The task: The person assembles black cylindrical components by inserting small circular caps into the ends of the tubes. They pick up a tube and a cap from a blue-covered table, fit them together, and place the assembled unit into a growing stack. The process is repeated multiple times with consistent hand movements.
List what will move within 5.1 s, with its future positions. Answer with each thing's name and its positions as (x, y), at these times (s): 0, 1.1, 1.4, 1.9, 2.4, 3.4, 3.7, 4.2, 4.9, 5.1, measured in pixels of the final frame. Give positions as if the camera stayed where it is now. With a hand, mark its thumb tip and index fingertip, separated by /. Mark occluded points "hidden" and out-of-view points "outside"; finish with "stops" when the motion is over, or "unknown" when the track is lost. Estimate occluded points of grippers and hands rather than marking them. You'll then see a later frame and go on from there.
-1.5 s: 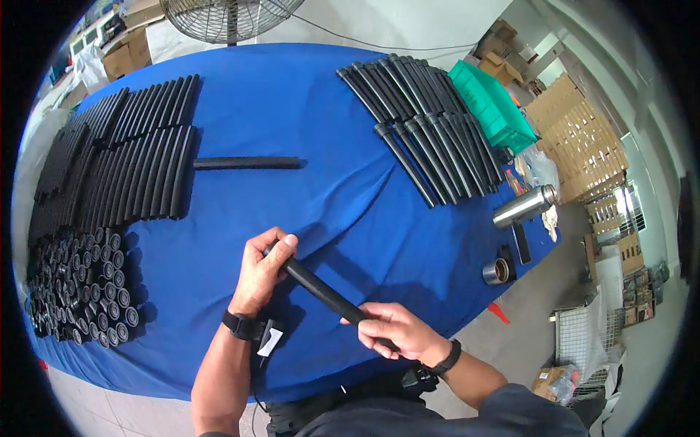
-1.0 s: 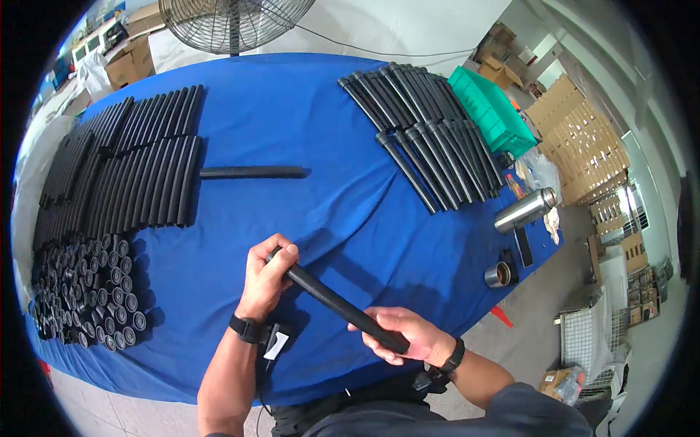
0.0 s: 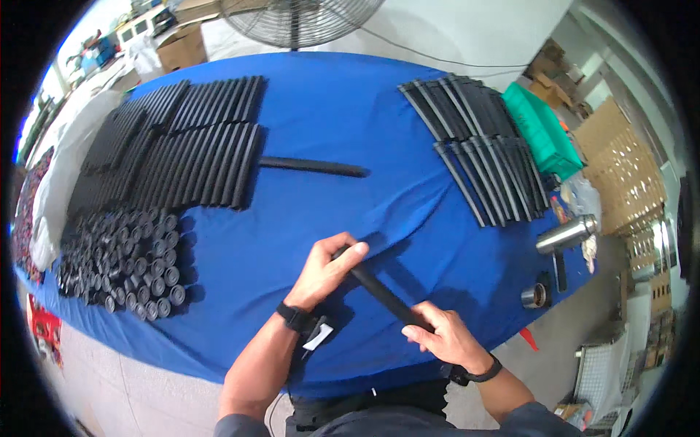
black tube with fitted end cap: (383, 294) (451, 108) (454, 99) (454, 103) (455, 102) (462, 105) (462, 105) hidden hidden hidden
black plastic tube: (313, 166) (313, 166) (313, 166) (313, 166) (313, 166) (313, 166) (313, 166) (340, 186) (401, 227) (408, 228)
left hand: (363, 244)/(359, 259) (361, 243)/(361, 228) (366, 249)/(363, 238) (369, 254)/(366, 244) (371, 256)/(368, 246) (367, 247)/(368, 243) (362, 241)/(364, 243) (366, 235)/(365, 243) (188, 292)/(179, 289) (177, 294)/(169, 290)
right hand: (409, 326)/(408, 320) (465, 142)/(476, 138) (461, 118)/(469, 114) (461, 123)/(471, 116) (461, 126)/(472, 122) (453, 178)/(461, 175) (397, 165)/(404, 156) (367, 200)/(366, 191) (407, 231)/(391, 242) (413, 232)/(399, 243)

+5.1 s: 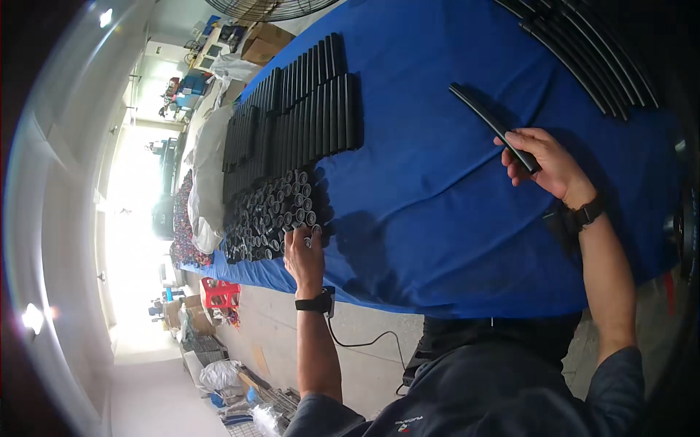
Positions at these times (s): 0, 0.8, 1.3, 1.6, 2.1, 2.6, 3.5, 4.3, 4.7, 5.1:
black plastic tube: (495, 126) (493, 125) (476, 129) (473, 141) (496, 221) (483, 222) (491, 191) (499, 214) (497, 217) (494, 212)
small round black cap: (307, 240) (346, 209) (431, 164) (445, 175) (463, 214) (457, 214) (464, 217) stops
left hand: (316, 233)/(309, 233) (342, 210)/(332, 191) (430, 142)/(441, 140) (442, 141)/(459, 129) (477, 237)/(508, 204) (467, 234)/(502, 201) (487, 211)/(510, 168) (483, 228)/(513, 193) (482, 230)/(510, 196) (485, 221)/(510, 190)
right hand: (511, 130)/(503, 146) (511, 133)/(502, 144) (505, 143)/(501, 152) (515, 170)/(507, 164) (534, 239)/(547, 211) (532, 246)/(539, 224) (562, 175)/(544, 180) (548, 230)/(562, 207) (546, 233)/(557, 208) (546, 231)/(550, 212)

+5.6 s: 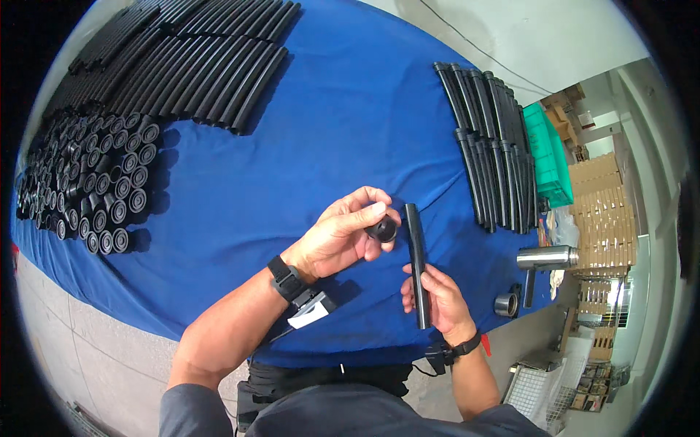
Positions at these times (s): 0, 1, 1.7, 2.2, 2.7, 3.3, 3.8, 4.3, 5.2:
black plastic tube: (418, 265) (417, 267) (362, 267) (356, 263) (353, 260) (349, 269) (349, 268) (378, 280) (379, 278)
small round black cap: (382, 228) (389, 247) (338, 197) (330, 193) (328, 195) (319, 196) (319, 197) (344, 208) (351, 206)
left hand: (377, 207)/(390, 201) (390, 217)/(408, 233) (333, 159)/(357, 185) (316, 154)/(341, 189) (314, 159)/(339, 190) (311, 155)/(327, 182) (311, 157)/(330, 183) (376, 216)/(365, 219) (380, 199)/(367, 222)
right hand: (425, 272)/(407, 268) (424, 273)/(407, 268) (383, 289)/(351, 282) (375, 284)/(351, 279) (362, 287)/(353, 276) (364, 304)/(337, 289) (361, 305)/(342, 295) (401, 311)/(365, 309) (401, 315)/(379, 313)

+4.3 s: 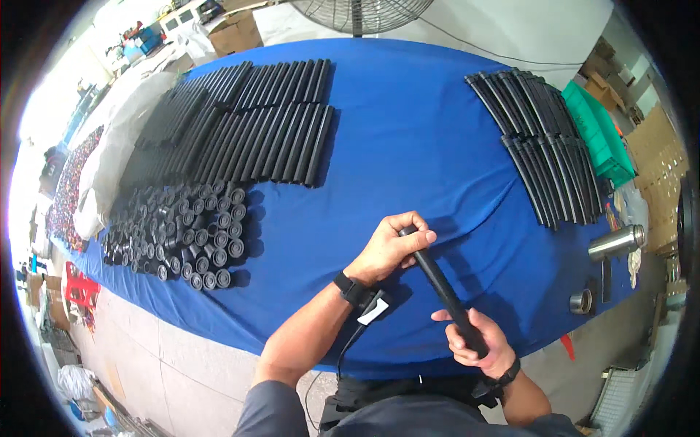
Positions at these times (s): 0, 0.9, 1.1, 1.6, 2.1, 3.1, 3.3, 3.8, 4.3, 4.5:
left hand: (434, 235)/(427, 239) (435, 220)/(429, 241) (432, 216)/(426, 238) (434, 216)/(428, 236) (433, 216)/(426, 236) stops
right hand: (467, 316)/(437, 317) (470, 320)/(451, 320) (470, 315)/(456, 312) (478, 314)/(452, 321) (461, 323)/(459, 311) (454, 316)/(465, 296) (468, 320)/(455, 317) stops

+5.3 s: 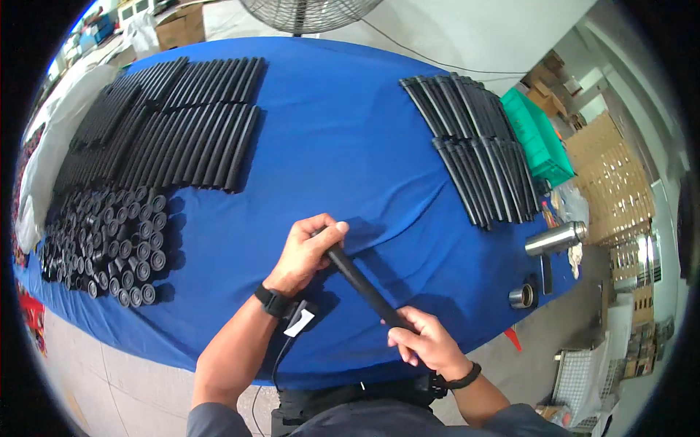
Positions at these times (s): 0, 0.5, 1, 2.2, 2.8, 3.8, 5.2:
black plastic tube: (369, 293) (367, 299) (365, 292) (425, 111) (420, 107) (412, 108) (412, 108)
small round black cap: (323, 237) (322, 239) (318, 236) (400, 77) (404, 83) (397, 84) (397, 84)
left hand: (343, 222)/(339, 241) (340, 226)/(337, 241) (338, 227)/(334, 241) (351, 229)/(359, 222) (358, 243)/(363, 236) (359, 240)/(362, 237) (242, 358)/(261, 327)
right hand: (391, 333)/(382, 328) (395, 332)/(377, 339) (385, 326)/(387, 330) (432, 140)/(446, 136) (423, 124)/(430, 124) (400, 130)/(408, 130) (430, 289)/(434, 290)

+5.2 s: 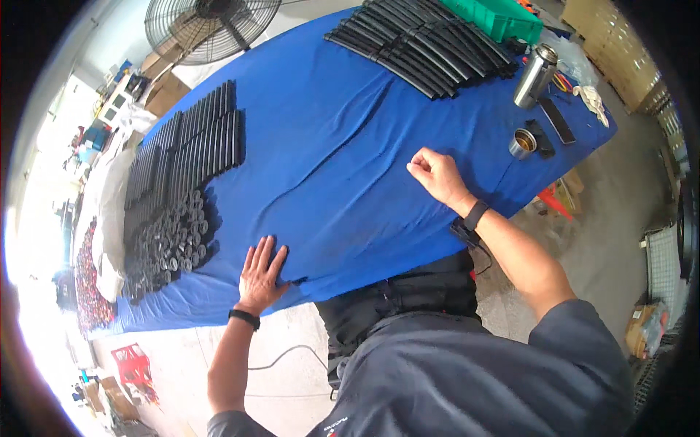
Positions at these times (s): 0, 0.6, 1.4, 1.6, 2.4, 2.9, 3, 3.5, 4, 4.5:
left hand: (285, 285)/(285, 247) (286, 281)/(287, 237) (289, 282)/(288, 238) (294, 275)/(292, 238) (329, 266)/(323, 248) (325, 257)/(321, 237) (325, 257)/(322, 238) (346, 254)/(344, 239) (333, 282)/(315, 261) (272, 253)/(263, 238)
right hand: (410, 166)/(418, 167) (412, 166)/(419, 166) (383, 230)/(358, 221) (386, 227)/(362, 219) (420, 218)/(393, 203) (416, 228)/(384, 204) (417, 228)/(385, 204) (425, 228)/(399, 204) (414, 229)/(386, 207) (414, 222)/(392, 207)

